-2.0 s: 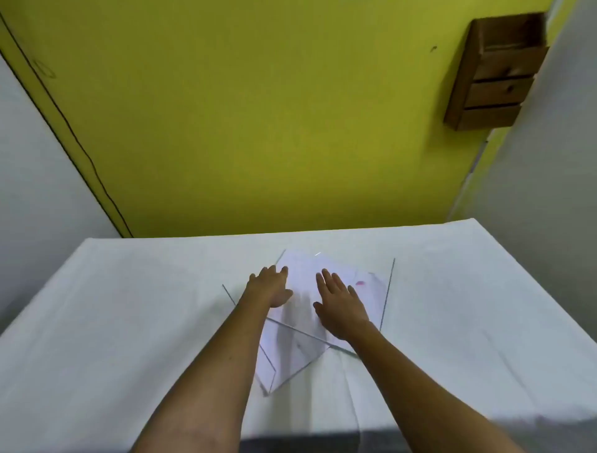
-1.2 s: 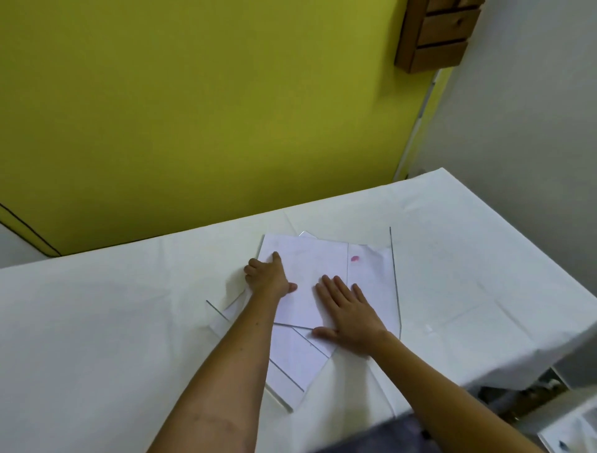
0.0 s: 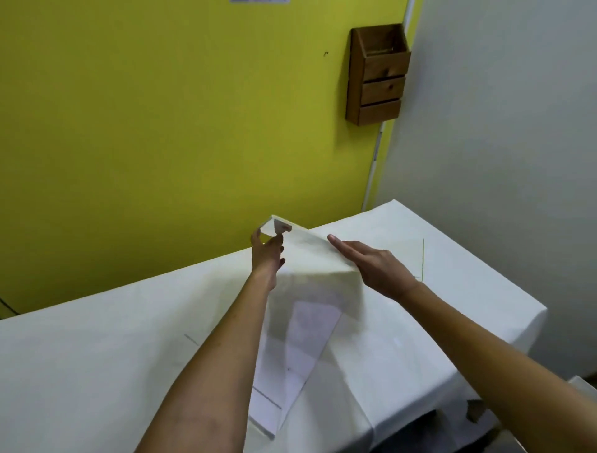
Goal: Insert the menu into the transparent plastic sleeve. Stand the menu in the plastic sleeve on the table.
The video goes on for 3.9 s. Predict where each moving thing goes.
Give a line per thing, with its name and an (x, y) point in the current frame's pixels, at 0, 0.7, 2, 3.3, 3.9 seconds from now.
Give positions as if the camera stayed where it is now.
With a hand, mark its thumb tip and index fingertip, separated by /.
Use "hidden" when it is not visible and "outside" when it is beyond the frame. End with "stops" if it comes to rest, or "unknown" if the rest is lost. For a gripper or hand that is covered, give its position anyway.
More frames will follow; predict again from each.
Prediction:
Chinese food menu in clear stand: (331, 254) (359, 208) (306, 197) (307, 202) (307, 202)
Thai food menu in clear stand: (280, 350) (280, 350) (280, 350) (280, 350) (294, 329)
left hand: (281, 233)/(264, 227) (354, 229)/(301, 208) (281, 212)/(257, 177) (309, 315)/(282, 314) (334, 330)/(287, 323)
right hand: (363, 261)/(327, 235) (400, 212)/(397, 177) (332, 204)/(344, 171) (333, 286)/(322, 274) (322, 293)/(318, 279)

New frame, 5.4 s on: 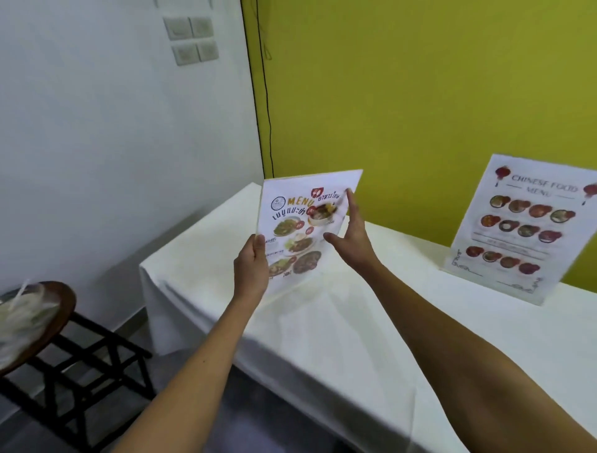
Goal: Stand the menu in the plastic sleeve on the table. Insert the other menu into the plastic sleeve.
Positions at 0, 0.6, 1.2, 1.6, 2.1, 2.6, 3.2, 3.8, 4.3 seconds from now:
Thai food menu in clear stand: (300, 234) (271, 227) (307, 214) (377, 193) (398, 193) (404, 193) stops
left hand: (259, 234)/(272, 242) (241, 231)/(212, 209) (294, 230)/(263, 187) (360, 207)/(343, 160) (382, 207)/(371, 162) (388, 206)/(378, 160) (388, 205)/(380, 161) (380, 211)/(380, 171) (378, 213)/(379, 169)
right hand: (325, 235)/(348, 193) (304, 231)/(308, 189) (338, 225)/(348, 180) (405, 213)/(427, 169) (427, 217)/(452, 176) (431, 217)/(458, 179) (431, 216)/(459, 178) (428, 219)/(458, 181) (429, 223)/(458, 179)

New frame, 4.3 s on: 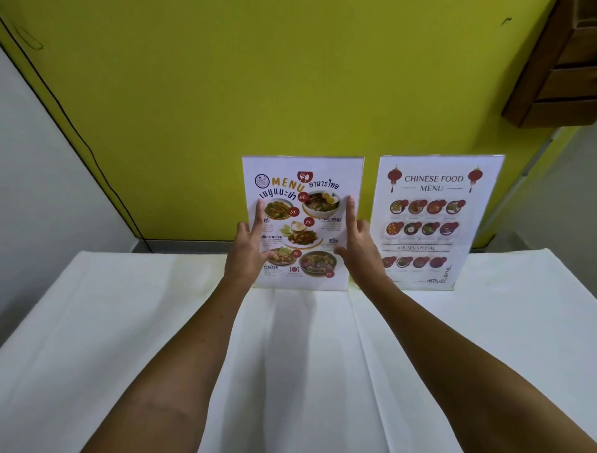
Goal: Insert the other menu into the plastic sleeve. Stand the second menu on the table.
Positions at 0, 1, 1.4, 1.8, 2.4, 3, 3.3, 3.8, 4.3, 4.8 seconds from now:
Thai food menu in clear stand: (301, 228) (120, 229) (96, 229) stops
left hand: (274, 253)/(256, 201) (84, 255)/(49, 200) (66, 254)/(23, 203) (69, 257)/(34, 207) (69, 254)/(34, 202) (60, 239)/(28, 201) (64, 227)/(46, 191) (206, 241)/(197, 206) (353, 266)/(343, 228) (393, 255)/(387, 210)
right hand: (335, 249)/(352, 195) (151, 249)/(152, 194) (118, 249)/(121, 198) (127, 246)/(119, 194) (115, 243)/(121, 194) (116, 236)/(119, 195) (129, 230)/(144, 193) (258, 242)/(277, 206) (420, 262)/(441, 224) (464, 254)/(496, 209)

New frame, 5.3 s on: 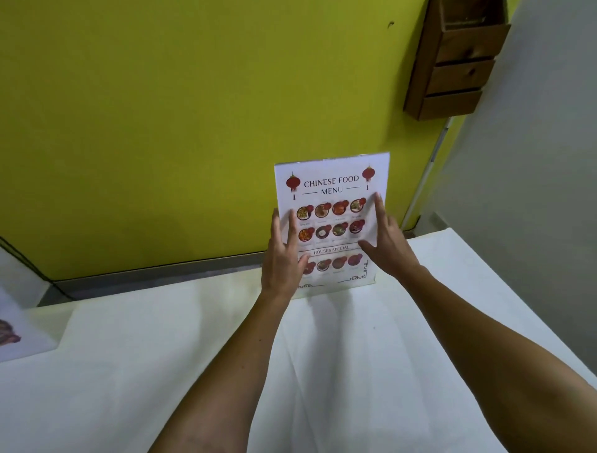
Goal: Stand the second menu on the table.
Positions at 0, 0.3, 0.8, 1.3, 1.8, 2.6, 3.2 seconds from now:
Chinese food menu in clear stand: (331, 228) (337, 227) (375, 220) (463, 212) (467, 210) stops
left hand: (310, 256)/(291, 214) (310, 257)/(291, 212) (340, 249)/(324, 204) (407, 238)/(397, 196) (418, 238)/(410, 198) (414, 232)/(408, 191) (417, 235)/(406, 194)
right hand: (360, 241)/(378, 192) (359, 243)/(377, 194) (390, 235)/(411, 184) (458, 225)/(482, 175) (462, 223)/(481, 175) (460, 220)/(479, 176) (466, 223)/(490, 173)

